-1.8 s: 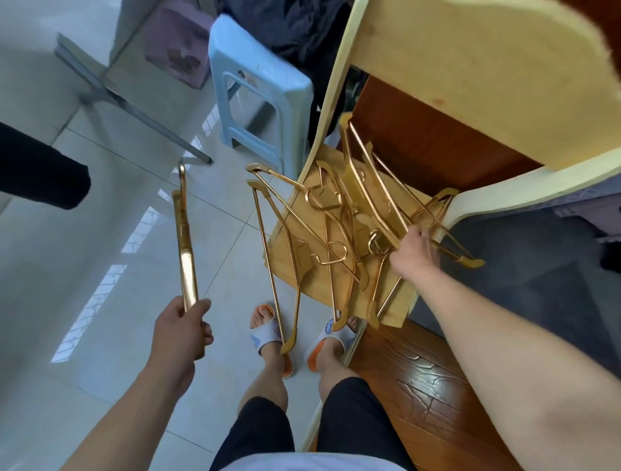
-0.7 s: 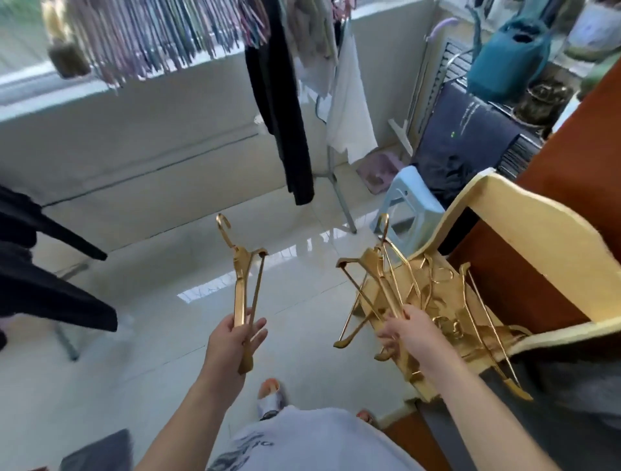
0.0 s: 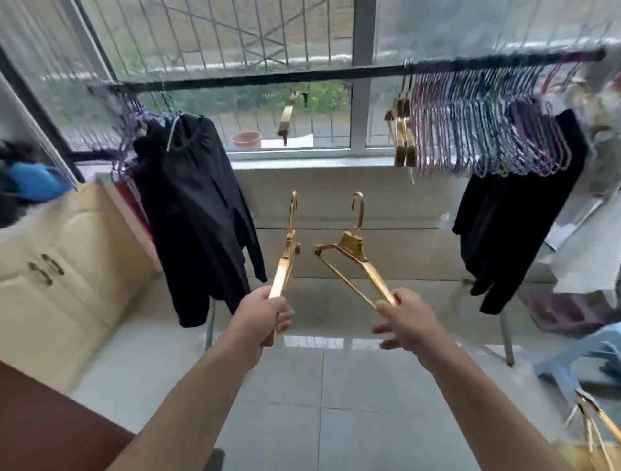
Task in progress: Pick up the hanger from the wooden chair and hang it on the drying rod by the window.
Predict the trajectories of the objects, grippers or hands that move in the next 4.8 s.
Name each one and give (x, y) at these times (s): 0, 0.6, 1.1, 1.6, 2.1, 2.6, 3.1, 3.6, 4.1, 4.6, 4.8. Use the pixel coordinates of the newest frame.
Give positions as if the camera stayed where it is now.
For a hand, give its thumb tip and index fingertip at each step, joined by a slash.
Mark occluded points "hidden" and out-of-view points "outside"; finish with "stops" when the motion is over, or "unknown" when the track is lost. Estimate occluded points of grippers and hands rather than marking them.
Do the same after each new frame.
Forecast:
gold hanger: (287, 257) (303, 124) (315, 108) (319, 105) (356, 105) (381, 116) (388, 138) stops
gold hanger: (353, 257) (368, 140) (383, 108) (393, 118) (390, 137) stops
left hand: (284, 311)/(289, 300) (307, 154)/(307, 150) (316, 137)/(317, 134) (320, 132)/(321, 130) (359, 133)/(359, 133) (383, 140)/(386, 141) (383, 144)/(368, 157) (440, 297)/(440, 301) (550, 435)/(550, 445) outside outside
right hand: (381, 305)/(381, 305) (374, 154)/(374, 157) (379, 118)/(382, 125) (384, 127)/(387, 139) (417, 120)/(420, 126) (451, 122)/(450, 122) (448, 139)/(447, 138) (495, 328)/(492, 324) outside outside outside

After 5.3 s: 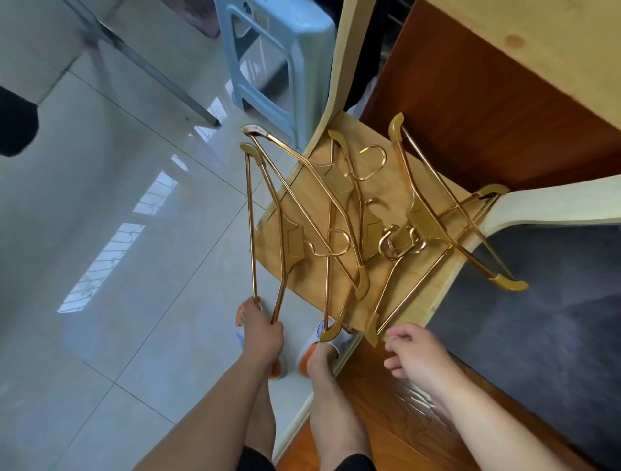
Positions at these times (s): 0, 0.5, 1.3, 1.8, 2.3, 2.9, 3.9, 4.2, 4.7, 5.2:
gold hanger: (279, 241) (175, 262) (96, 284) outside hidden hidden hidden hidden hidden hidden
gold hanger: (320, 194) (305, 193) (309, 184) (308, 226) outside hidden hidden hidden hidden hidden
left hand: (275, 323)/(260, 300) (179, 371)/(161, 335) (106, 406)/(84, 370) outside unknown
right hand: (396, 338)/(385, 333) (338, 288)/(342, 282) (338, 262)/(341, 252) (387, 367)/(393, 350) outside unknown

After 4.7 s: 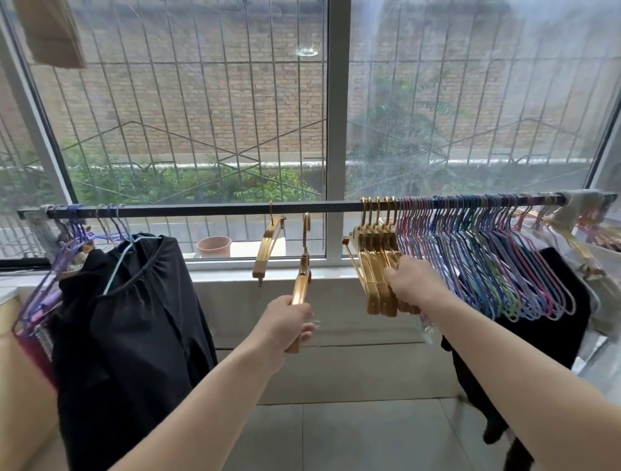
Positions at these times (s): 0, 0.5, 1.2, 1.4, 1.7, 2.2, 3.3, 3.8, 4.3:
gold hanger: (303, 277) (339, 244) (356, 259) stops
left hand: (308, 313)/(309, 308) (349, 271)/(350, 272) (372, 278)/(363, 282) (352, 305)/(335, 304) (393, 435)/(395, 440) outside outside outside outside
right hand: (390, 267)/(398, 284) (421, 272)/(421, 277) (424, 276)/(422, 281) (421, 311)/(416, 313) outside unknown

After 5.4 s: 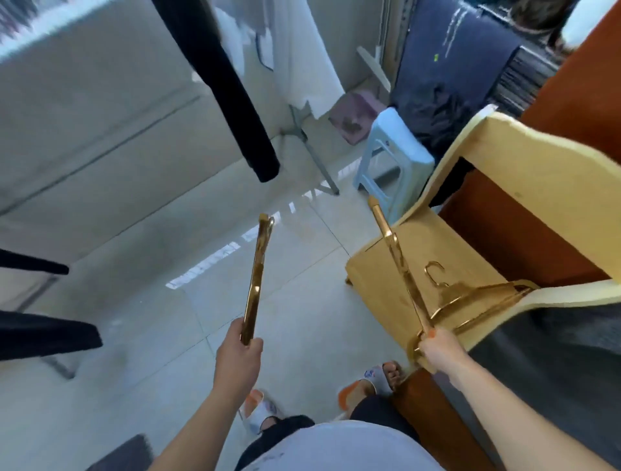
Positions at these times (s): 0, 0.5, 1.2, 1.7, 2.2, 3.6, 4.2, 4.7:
gold hanger: (402, 267) (136, 304) outside outside outside outside stops
gold hanger: (258, 272) outside outside outside outside outside outside outside
left hand: (255, 341)/(255, 324) outside outside outside outside outside outside outside
right hand: (426, 347)/(424, 344) (167, 354)/(173, 353) outside outside outside outside outside outside

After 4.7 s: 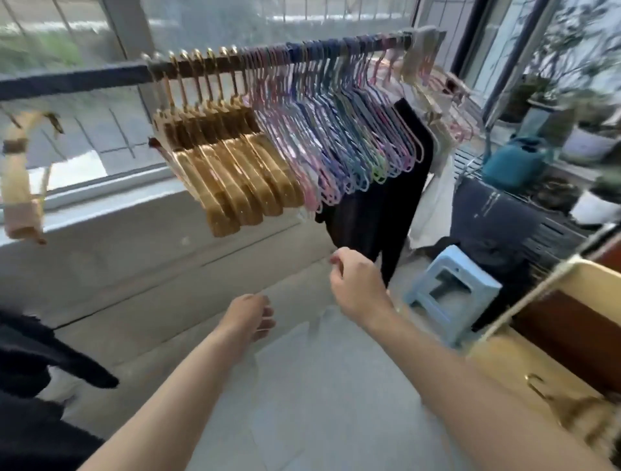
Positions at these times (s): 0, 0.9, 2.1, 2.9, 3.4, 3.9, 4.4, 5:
gold hanger: (580, 418) (580, 418) (566, 342) (284, 404) (158, 233) (150, 148) (157, 161) (168, 177)
gold clip hanger: (21, 170) (21, 170) (21, 170) (21, 170) (21, 170) (21, 170) (21, 170) (23, 150)
left hand: (264, 301)/(269, 305) (545, 397)/(548, 403) (588, 347)/(566, 323) (261, 346)/(274, 337) outside outside (11, 308)/(36, 288) (63, 215)/(30, 218)
right hand: (335, 264)/(329, 261) outside outside/(611, 386) outside (187, 308)/(209, 315) (177, 185)/(157, 141) (177, 213)/(168, 171) (218, 160)/(216, 132)

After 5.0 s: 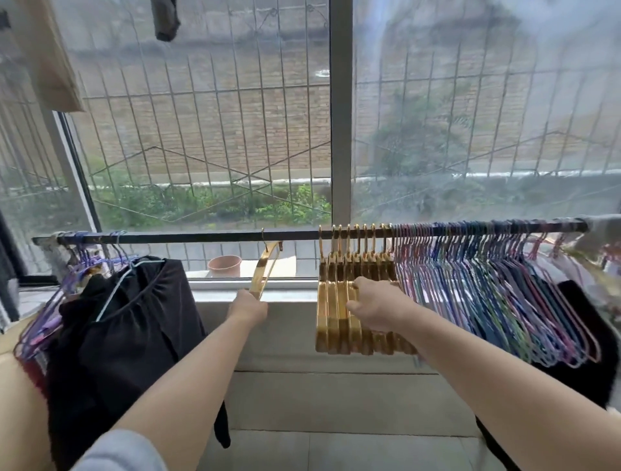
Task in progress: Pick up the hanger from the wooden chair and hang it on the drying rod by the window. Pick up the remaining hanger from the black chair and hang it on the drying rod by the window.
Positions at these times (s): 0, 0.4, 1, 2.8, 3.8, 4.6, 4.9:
gold clip hanger: (263, 268) (290, 267) (275, 286) hidden hidden hidden hidden
left hand: (262, 304)/(249, 300) (282, 300)/(277, 299) (167, 436)/(165, 435) unknown
right hand: (348, 300)/(356, 281) (348, 295)/(353, 279) (185, 373)/(175, 377) unknown

